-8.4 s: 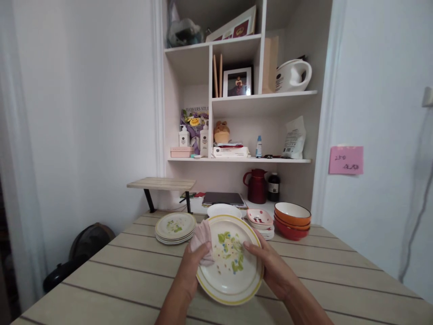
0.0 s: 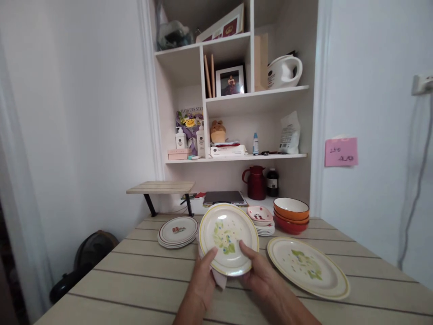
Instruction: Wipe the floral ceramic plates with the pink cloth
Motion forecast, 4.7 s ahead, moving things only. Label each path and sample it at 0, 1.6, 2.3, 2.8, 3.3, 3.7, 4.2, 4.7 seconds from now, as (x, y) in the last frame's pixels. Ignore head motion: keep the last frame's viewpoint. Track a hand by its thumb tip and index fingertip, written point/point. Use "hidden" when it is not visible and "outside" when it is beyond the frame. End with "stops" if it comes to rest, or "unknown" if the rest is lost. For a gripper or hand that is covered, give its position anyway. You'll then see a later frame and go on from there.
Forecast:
yellow-rimmed green floral plate: (229, 239) (232, 246) (227, 254) (231, 246) (228, 249) (235, 263) (232, 259) (233, 248)
pink cloth: (219, 278) (211, 257) (208, 259) (214, 258) (206, 252) (209, 257) (208, 253) (213, 255)
left hand: (218, 248)/(216, 236) (199, 240)/(205, 234) (211, 245)/(213, 238) (215, 245)/(220, 240) (211, 242)/(204, 231) (217, 248)/(212, 236) (213, 244)/(210, 234) (218, 244)/(216, 235)
right hand: (238, 241)/(229, 240) (243, 239)/(240, 235) (238, 244)/(235, 241) (242, 243)/(240, 234) (243, 239)/(247, 223) (245, 241)/(242, 228) (245, 239)/(244, 229) (250, 238)/(255, 229)

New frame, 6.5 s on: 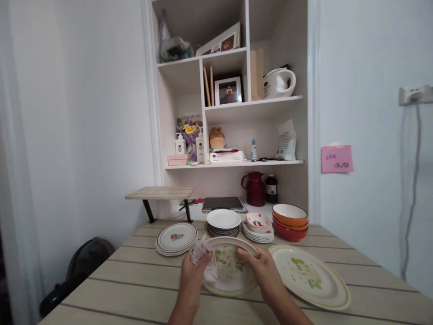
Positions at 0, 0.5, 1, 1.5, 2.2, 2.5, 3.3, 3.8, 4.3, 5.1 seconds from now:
yellow-rimmed green floral plate: (229, 265) (232, 250) (227, 258) (232, 270) (233, 255) (227, 250) (232, 281) (235, 259) (227, 250) (233, 281)
pink cloth: (204, 260) (213, 258) (202, 257) (205, 259) (212, 260) (206, 257) (206, 259) (210, 259) (205, 254) (205, 259)
left hand: (212, 251)/(206, 243) (219, 252)/(214, 241) (208, 249)/(203, 237) (213, 254)/(211, 242) (219, 253)/(220, 246) (212, 249)/(208, 240) (214, 254)/(214, 244) (217, 251)/(217, 244) (212, 248)/(208, 238) (214, 256)/(214, 246)
right hand: (239, 250)/(235, 248) (246, 245)/(237, 241) (241, 245)/(242, 231) (243, 248)/(240, 234) (248, 245)/(254, 236) (239, 247)/(238, 238) (244, 249)/(239, 234) (251, 240)/(255, 230) (244, 244)/(249, 232) (243, 255)/(238, 238)

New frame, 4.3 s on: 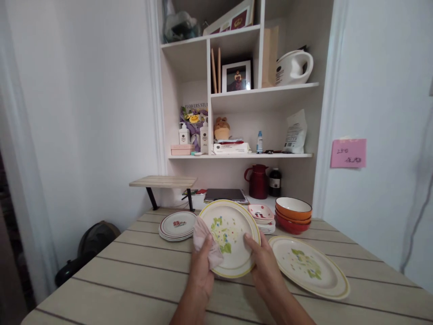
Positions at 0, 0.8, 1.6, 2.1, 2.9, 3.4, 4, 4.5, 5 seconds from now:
yellow-rimmed green floral plate: (228, 238) (233, 267) (233, 241) (227, 252) (234, 249) (229, 241) (233, 262) (232, 242) (229, 251)
pink cloth: (206, 241) (206, 245) (212, 247) (197, 242) (209, 245) (206, 243) (204, 244) (209, 247) (200, 239)
left hand: (214, 236)/(209, 226) (215, 243)/(215, 234) (219, 241)/(226, 237) (206, 238)/(202, 224) (216, 239)/(217, 233) (217, 241)/(217, 231) (214, 245)/(208, 228) (220, 245)/(222, 236) (213, 242)/(205, 229)
right hand: (245, 233)/(251, 222) (244, 244)/(239, 227) (251, 233)/(261, 223) (243, 242)/(242, 223) (248, 233)/(252, 223) (247, 234)/(255, 225) (245, 243)/(240, 226) (248, 234)/(252, 225) (249, 233)/(244, 220)

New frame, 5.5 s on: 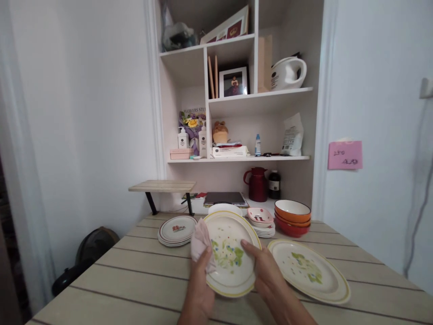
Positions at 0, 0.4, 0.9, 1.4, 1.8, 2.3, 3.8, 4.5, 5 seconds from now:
yellow-rimmed green floral plate: (229, 254) (226, 243) (234, 263) (231, 259) (228, 245) (230, 257) (229, 256) (230, 245) (228, 253)
pink cloth: (202, 245) (204, 249) (204, 249) (201, 244) (205, 247) (203, 244) (205, 258) (209, 258) (204, 259)
left hand: (214, 247)/(213, 236) (219, 251)/(214, 239) (218, 257)/(211, 233) (211, 245)/(217, 237) (219, 249)/(220, 238) (213, 246)/(209, 233) (205, 241)/(206, 232) (218, 250)/(220, 239) (214, 247)/(208, 237)
right hand: (241, 240)/(237, 231) (238, 239)/(232, 232) (249, 242)/(240, 228) (246, 237)/(248, 226) (244, 237)/(250, 226) (239, 244)/(231, 241) (242, 240)/(237, 232) (246, 241)/(255, 230) (244, 239)/(242, 225)

